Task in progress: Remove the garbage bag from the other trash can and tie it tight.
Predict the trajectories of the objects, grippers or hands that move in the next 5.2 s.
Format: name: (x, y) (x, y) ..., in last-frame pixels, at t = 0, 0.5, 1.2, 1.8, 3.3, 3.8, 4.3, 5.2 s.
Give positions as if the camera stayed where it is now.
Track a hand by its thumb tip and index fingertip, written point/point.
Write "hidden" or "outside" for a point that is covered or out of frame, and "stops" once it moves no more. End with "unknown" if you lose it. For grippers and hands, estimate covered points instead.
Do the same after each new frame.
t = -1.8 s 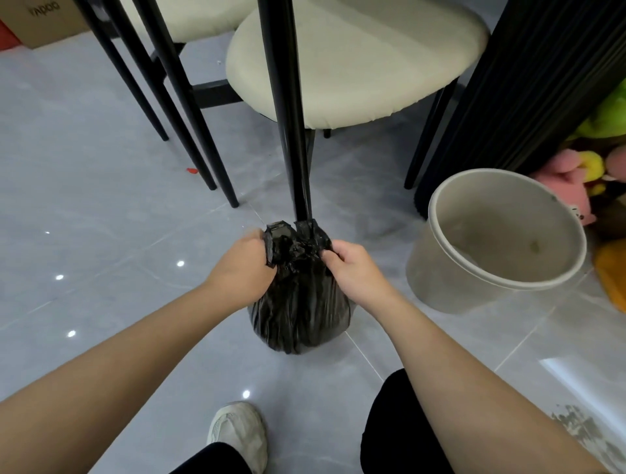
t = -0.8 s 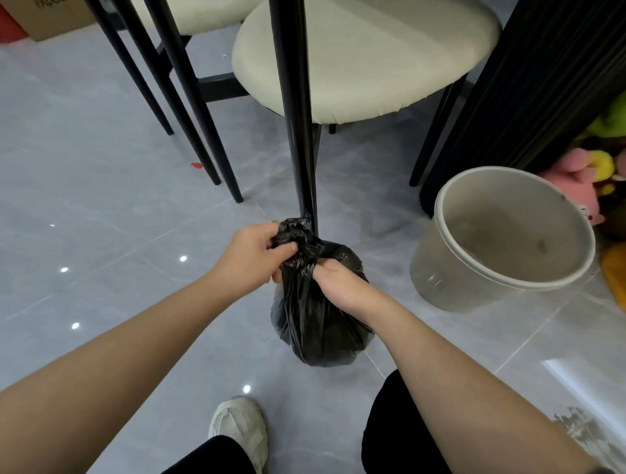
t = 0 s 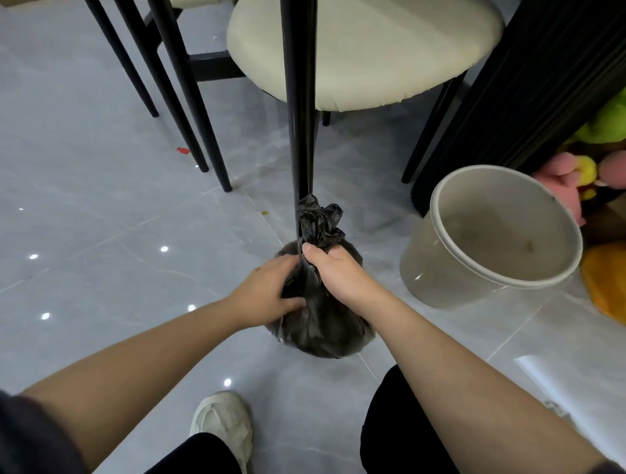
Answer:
round black garbage bag: (319, 303) (311, 327) (335, 319) (331, 299) (323, 321) (314, 308) (309, 312) (312, 315)
left hand: (307, 302)/(303, 265) (304, 277)/(297, 277) (318, 273)/(300, 282) (304, 270)/(307, 240) (319, 287)/(322, 284) (314, 252)/(322, 256) (322, 258)/(318, 250) (300, 290)/(324, 250)
right hand: (306, 243)/(297, 260) (325, 257)/(323, 261) (335, 233)/(328, 243) (337, 232)/(328, 245) (334, 281)/(329, 275) (320, 269)/(313, 269) (319, 270)/(313, 279) (314, 281)/(311, 278)

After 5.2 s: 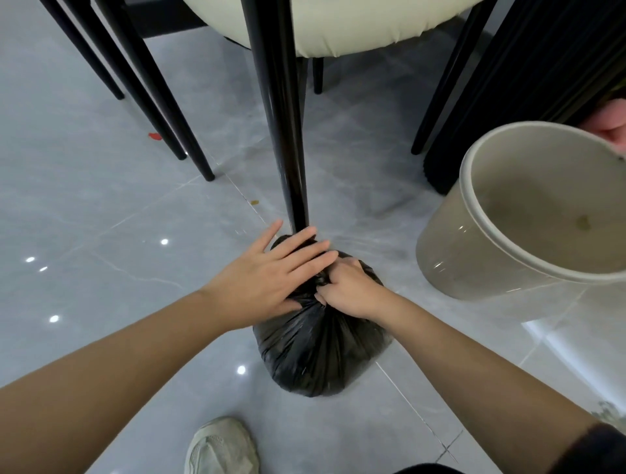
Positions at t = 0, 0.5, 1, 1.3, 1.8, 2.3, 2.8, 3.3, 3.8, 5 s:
round black garbage bag: (318, 332) (327, 329) (324, 327) (331, 325) (330, 327) (339, 317) (355, 325) (350, 331) (339, 311) (347, 308)
left hand: (299, 303)/(326, 250) (307, 269)/(323, 270) (320, 280)/(306, 293) (320, 266)/(335, 265) (310, 290)/(308, 292) (314, 276)/(303, 294) (318, 262)/(305, 285) (323, 255)/(311, 277) (329, 253)/(314, 271) (317, 275)/(315, 287)
right hand: (317, 288)/(313, 283) (314, 276)/(312, 287) (317, 280)/(314, 283) (320, 279)/(314, 278) (321, 284)/(319, 280) (326, 281)/(335, 276) (321, 279)/(342, 253) (327, 271)/(348, 261) (338, 268)/(346, 261) (377, 295)/(362, 299)

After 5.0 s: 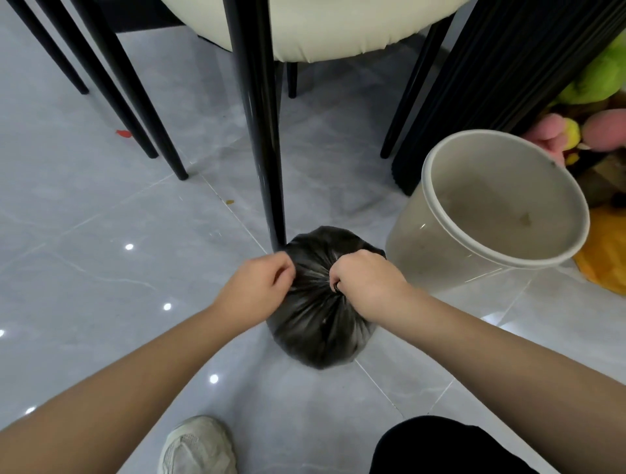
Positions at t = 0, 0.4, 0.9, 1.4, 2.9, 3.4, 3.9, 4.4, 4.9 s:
round black garbage bag: (321, 298) (318, 312) (317, 323) (324, 321) (333, 286) (327, 295) (347, 284) (336, 284) (332, 286)
left hand: (292, 267)/(290, 279) (330, 256)/(341, 236) (326, 265)/(333, 265) (317, 263)/(322, 264) (330, 259)/(332, 256) (330, 250)/(328, 252) (352, 255)/(350, 241) (339, 237)/(340, 233) (335, 241)/(329, 246)
right hand: (349, 285)/(335, 289) (362, 308)/(359, 311) (336, 295)/(334, 300) (328, 285)/(320, 284) (340, 252)/(335, 242) (338, 248)/(339, 243) (351, 243)/(343, 234) (348, 238)/(348, 230) (345, 245)/(364, 232)

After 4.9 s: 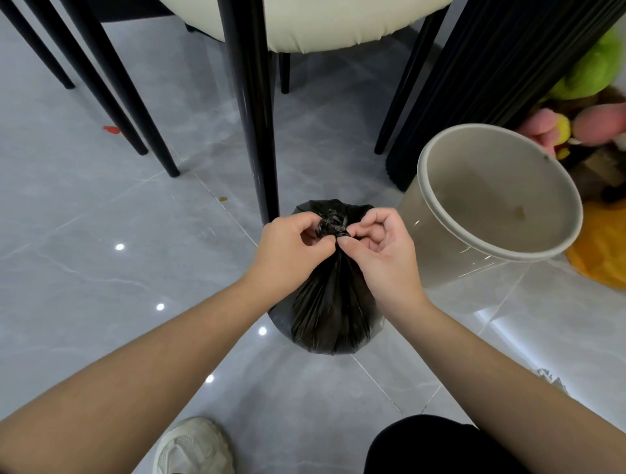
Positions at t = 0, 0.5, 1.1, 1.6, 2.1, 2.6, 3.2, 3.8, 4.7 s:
round black garbage bag: (330, 281) (314, 293) (325, 292) (322, 296) (326, 301) (312, 300) outside hidden hidden
left hand: (332, 236)/(326, 241) (322, 247)/(330, 240) (328, 249)/(327, 243) (327, 257)/(327, 251) (325, 263)/(315, 267) (306, 250)/(297, 258) outside unknown
right hand: (342, 239)/(361, 226) (331, 251)/(348, 242) (336, 256)/(329, 259) (337, 255)/(327, 254) (332, 263)/(330, 259) (311, 272)/(314, 279) outside/(5, 165) unknown

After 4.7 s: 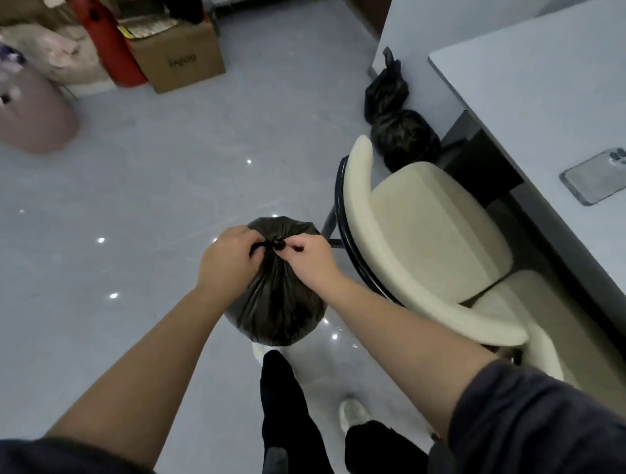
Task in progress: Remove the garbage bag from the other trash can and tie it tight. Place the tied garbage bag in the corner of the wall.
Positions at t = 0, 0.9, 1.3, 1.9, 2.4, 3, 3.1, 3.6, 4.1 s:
round black garbage bag: (277, 281) (308, 54) (335, 28) (383, 68) (366, 112) (358, 130) (358, 133) (365, 135) (363, 133)
left hand: (258, 245)/(262, 241) (305, 47)/(311, 30) (335, 26)/(346, 13) (370, 71)/(373, 65) (361, 112)/(352, 106) (361, 112)/(343, 118) (359, 116)/(345, 121) (366, 120)/(353, 121) (366, 119)/(351, 124)
right hand: (276, 246)/(275, 253) (318, 38)/(314, 40) (348, 22)/(344, 20) (390, 66)/(384, 71) (376, 108)/(375, 107) (387, 141)/(389, 152) (387, 139)/(389, 151) (392, 141)/(395, 147) (382, 140)/(373, 149)

